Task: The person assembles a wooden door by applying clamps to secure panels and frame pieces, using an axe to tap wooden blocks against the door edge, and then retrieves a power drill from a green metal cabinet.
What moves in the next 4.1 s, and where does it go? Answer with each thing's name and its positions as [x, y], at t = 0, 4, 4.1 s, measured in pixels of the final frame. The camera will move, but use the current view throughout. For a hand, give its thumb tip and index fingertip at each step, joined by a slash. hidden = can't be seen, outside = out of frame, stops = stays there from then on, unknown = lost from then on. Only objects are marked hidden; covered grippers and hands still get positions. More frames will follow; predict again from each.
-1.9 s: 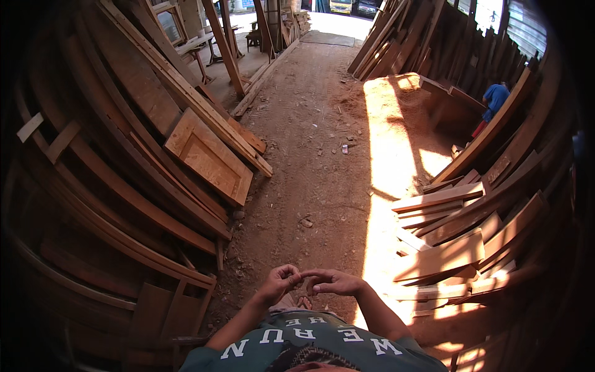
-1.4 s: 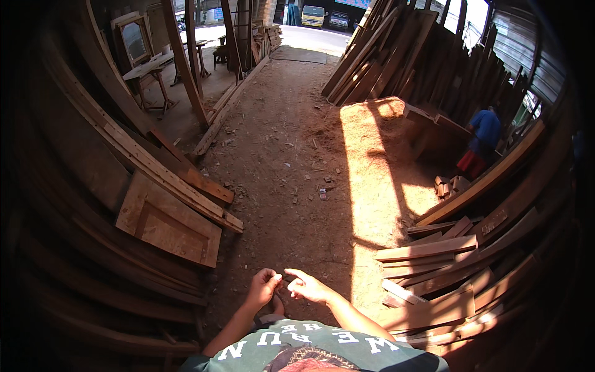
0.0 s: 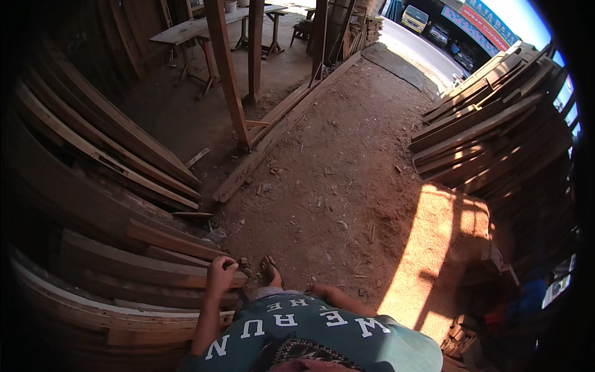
left hand: [238, 265]/[236, 264] [65, 88]/[65, 88] [68, 95]/[68, 96]

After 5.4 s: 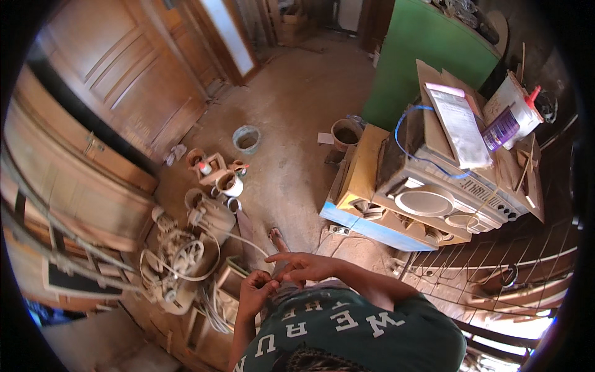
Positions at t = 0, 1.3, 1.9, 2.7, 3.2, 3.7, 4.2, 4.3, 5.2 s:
blue corded power drill: hidden hidden hidden hidden [342, 70] [342, 70] [349, 71] [348, 69] [354, 28]
green metal drawer with tools: hidden [375, 117] [375, 117] [364, 91] [346, 52] [346, 52] [346, 52] [346, 52] [358, 63]
left hand: [277, 281]/[272, 280] [276, 57]/[274, 58] [304, 30]/[304, 32] [306, 32]/[308, 33] [308, 34]/[309, 37] [294, 32]/[294, 35] [304, 36]/[306, 38] [308, 37]/[310, 39] [356, 52]/[354, 60]
right hand: [286, 278]/[269, 259] [313, 60]/[316, 62] [378, 63]/[378, 64] [358, 78]/[360, 80] [327, 39]/[327, 41] [345, 71]/[350, 75] [342, 68]/[346, 72] [341, 66]/[348, 71] [343, 27]/[349, 26]

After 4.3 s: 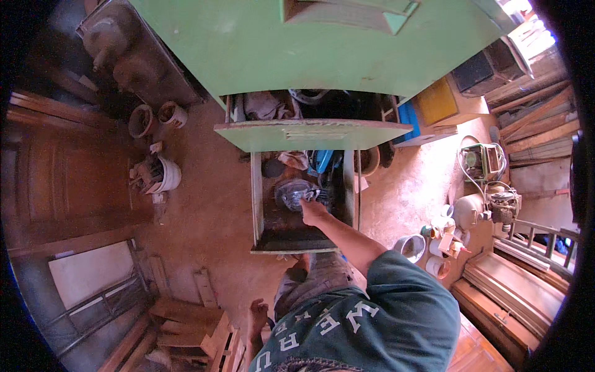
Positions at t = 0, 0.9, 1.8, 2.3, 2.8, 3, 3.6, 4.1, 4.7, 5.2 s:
blue corded power drill: [314, 197] [413, 189] [388, 296] [428, 265] [516, 172] [514, 165] [519, 119] [508, 75] [494, 34] [488, 18]
green metal drawer with tools: [302, 219] [305, 183] [313, 147] [313, 147] hidden hidden hidden hidden hidden hidden
green metal drawer with rags: [313, 129] [313, 129] [287, 112] [262, 116] hidden hidden hidden hidden hidden hidden
left hand: [265, 303]/[262, 298] [274, 202]/[283, 199] [255, 105]/[261, 113] [325, 181]/[318, 185] [465, 150]/[457, 157] [502, 151]/[500, 169] [513, 102]/[513, 109] [503, 63]/[501, 65] [491, 27]/[489, 28] [482, 12]/[482, 13]
right hand: [305, 213]/[303, 198] [425, 214]/[420, 202] [399, 297]/[399, 294] [435, 270]/[435, 268] [517, 192]/[516, 187] [530, 179]/[532, 174] [525, 137]/[525, 133] [514, 84]/[509, 83] [497, 45]/[494, 44] [493, 25]/[489, 23]

